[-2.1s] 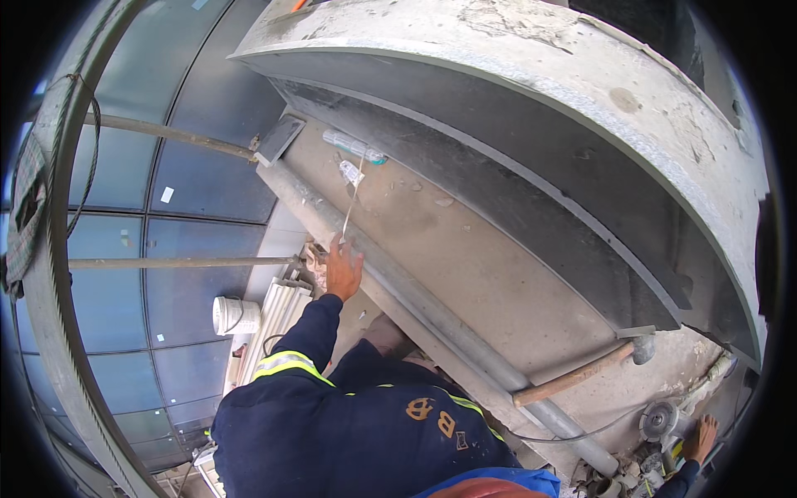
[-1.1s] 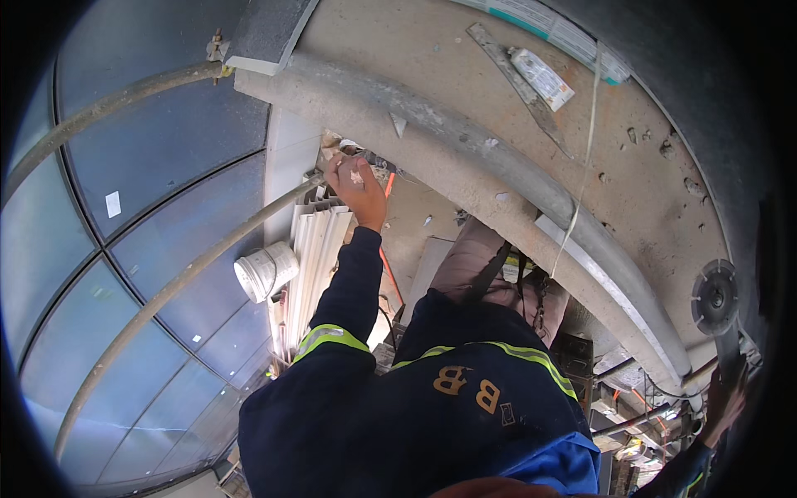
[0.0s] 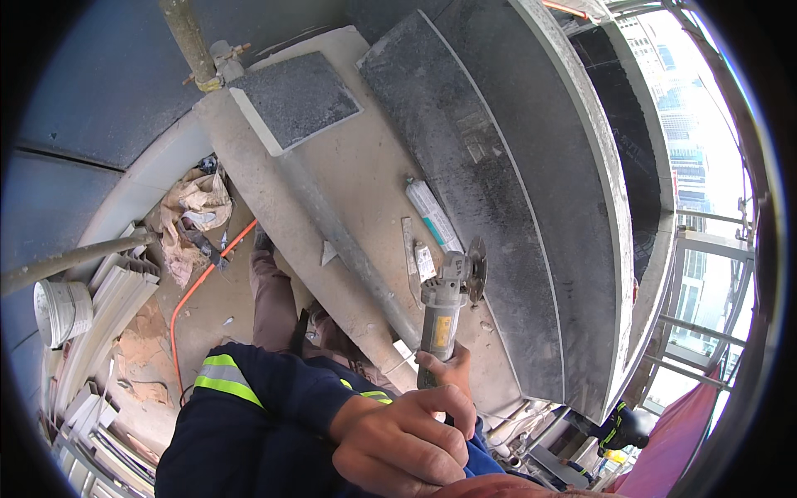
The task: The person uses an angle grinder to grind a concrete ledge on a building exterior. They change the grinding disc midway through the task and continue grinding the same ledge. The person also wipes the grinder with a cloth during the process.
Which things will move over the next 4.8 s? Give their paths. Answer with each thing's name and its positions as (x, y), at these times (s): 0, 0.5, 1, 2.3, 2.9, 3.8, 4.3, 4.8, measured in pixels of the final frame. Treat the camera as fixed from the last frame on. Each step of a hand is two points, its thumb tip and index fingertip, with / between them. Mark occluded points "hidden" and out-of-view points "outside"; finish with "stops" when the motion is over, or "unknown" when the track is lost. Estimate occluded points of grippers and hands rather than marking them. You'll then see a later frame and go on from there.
grey angle grinder: (443, 314) (454, 285) (470, 239) (320, 126) (327, 125) (348, 120) (308, 115) (314, 121)
right hand: (418, 354)/(426, 348) (352, 279)/(362, 280) (407, 287)/(417, 278) (318, 190)/(358, 165) (305, 199)/(327, 179) (323, 176)/(345, 160) (299, 166)/(324, 146) (296, 173)/(319, 161)

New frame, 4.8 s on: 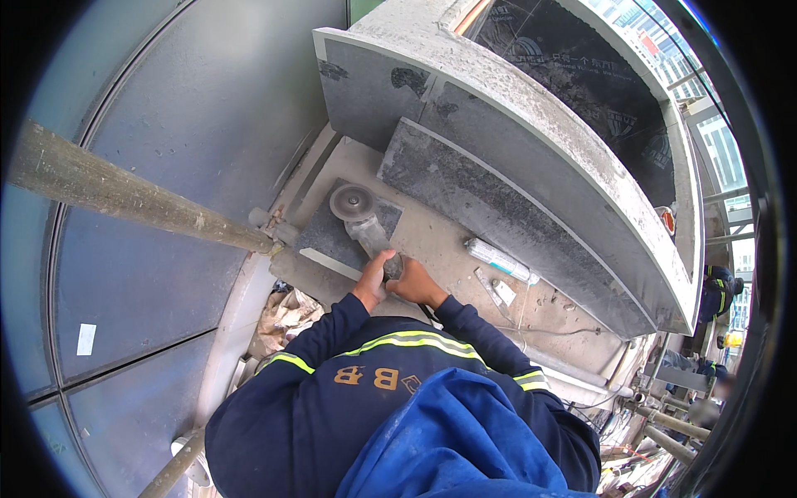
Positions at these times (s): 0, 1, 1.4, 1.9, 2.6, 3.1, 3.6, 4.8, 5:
grey angle grinder: (369, 233) (329, 63) (320, 59) (322, 61) (323, 61) (326, 61) (321, 69) (326, 62) (326, 63)
left hand: (390, 252)/(395, 253) (342, 55)/(364, 58) (329, 50)/(351, 55) (333, 54)/(353, 55) (342, 52)/(354, 54) (343, 54)/(361, 55) (342, 57)/(355, 60) (349, 52)/(360, 52) (348, 52)/(360, 53)
right hand: (387, 286)/(394, 265) (394, 120)/(371, 65) (381, 103)/(354, 58) (374, 101)/(356, 64) (376, 101)/(354, 60) (383, 102)/(358, 61) (381, 102)/(355, 65) (388, 101)/(361, 62) (387, 101)/(361, 61)

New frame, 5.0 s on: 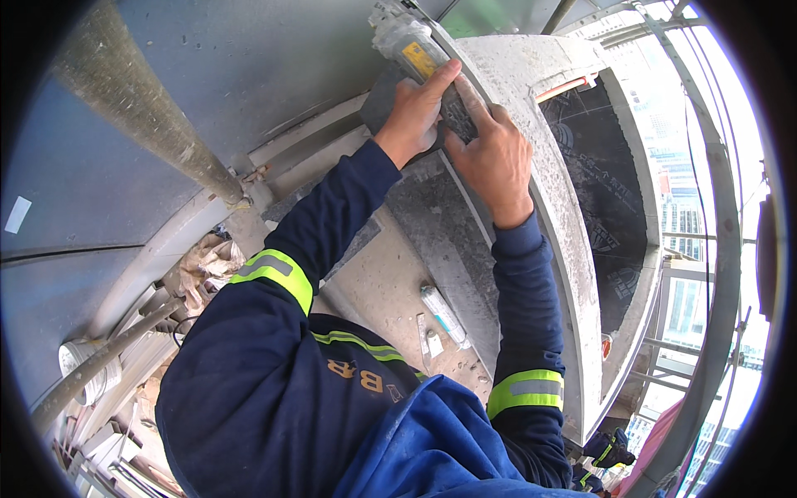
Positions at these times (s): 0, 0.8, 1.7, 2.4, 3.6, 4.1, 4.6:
left hand: (453, 64)/(457, 70) (457, 63)/(455, 76) (463, 73)/(460, 88) (445, 48)/(448, 66) (441, 48)/(448, 65) (454, 65)/(457, 83) (448, 62)/(455, 79)
right hand: (452, 134)/(459, 82) (454, 137)/(463, 82) (457, 146)/(466, 90) (440, 124)/(456, 81) (435, 123)/(457, 108) (448, 145)/(468, 100) (445, 142)/(463, 94)

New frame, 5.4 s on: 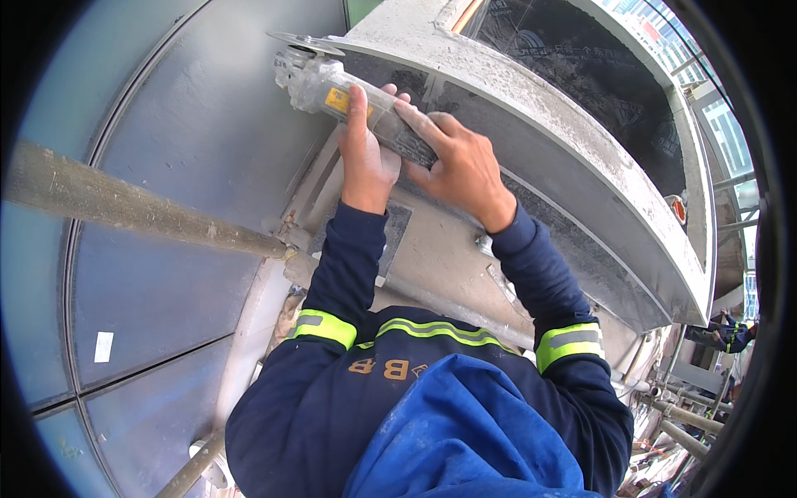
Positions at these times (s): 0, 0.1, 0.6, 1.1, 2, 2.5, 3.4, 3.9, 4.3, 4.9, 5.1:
grey angle grinder: (346, 100) (359, 131) (411, 248) (450, 273) (454, 272) (459, 269) stops
left hand: (349, 91)/(373, 89) (365, 121)/(380, 118) (416, 266)/(426, 245) (457, 298)/(471, 272) (467, 305)/(483, 270) stops
right hand: (411, 164)/(397, 105) (417, 196)/(410, 139) (428, 321)/(432, 276) (458, 339)/(464, 311) (470, 338)/(478, 307) (471, 337)/(480, 308) (474, 337)/(483, 303) stops

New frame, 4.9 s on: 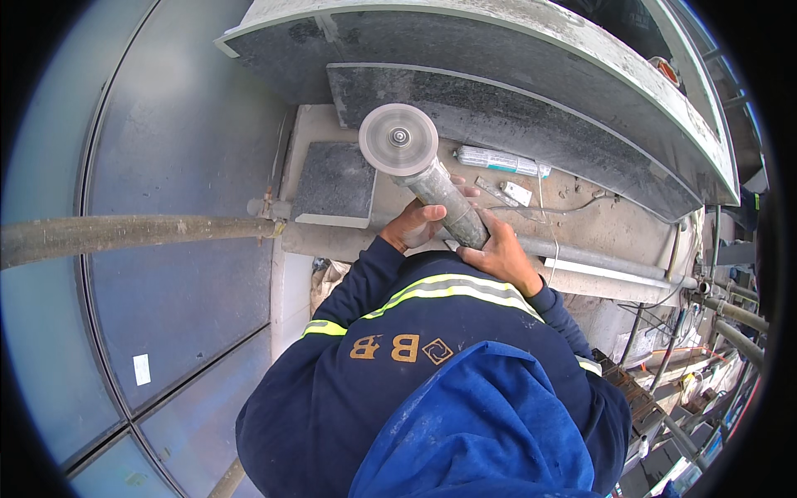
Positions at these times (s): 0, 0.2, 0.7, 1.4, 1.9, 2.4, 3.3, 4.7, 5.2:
grey angle grinder: (428, 181) (429, 181) (430, 179) (429, 177) (429, 178) (443, 181) (474, 210) (485, 239) (534, 356)
left hand: (442, 210)/(460, 180) (442, 210)/(461, 181) (443, 207)/(462, 179) (442, 204)/(460, 176) (443, 205)/(460, 178) (403, 180)/(462, 158) (415, 176)/(484, 165) (454, 169)/(513, 196) (548, 315)/(576, 333)
right hand: (463, 250)/(468, 209) (463, 250)/(468, 211) (463, 248)/(468, 208) (465, 243)/(471, 213) (465, 245)/(466, 207) (480, 250)/(470, 219) (548, 161)/(507, 109) (610, 374)/(614, 370) (561, 471)/(561, 471)

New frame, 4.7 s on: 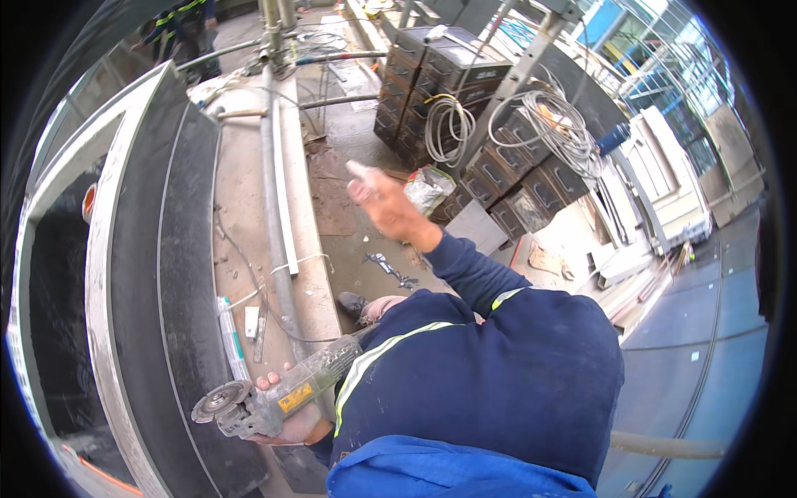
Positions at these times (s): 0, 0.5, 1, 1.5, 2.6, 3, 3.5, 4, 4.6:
grey angle grinder: (289, 392) (363, 310) (457, 224) (468, 224) (486, 208) (486, 234) (458, 276) (435, 290) (455, 245)
thin brown board scrap: (564, 123) (564, 123) (564, 123) (561, 120) (593, 86) (495, 135) (441, 242) (478, 143) (568, 97)
left hand: (250, 444)/(244, 386) (303, 365)/(316, 289) (436, 224)/(428, 188) (451, 231)/(440, 195) (461, 231)/(459, 188) (466, 267)/(457, 209) (433, 319)/(413, 254) (417, 338)/(391, 273) (434, 278)/(425, 226)
right hand: (350, 190)/(351, 170) (490, 145)/(492, 138) (500, 232)/(498, 230) (566, 113)/(570, 114) (613, 96)/(612, 88) (488, 95)/(457, 84) (404, 245)/(357, 249) (486, 138)/(478, 136) (547, 104)/(540, 108)

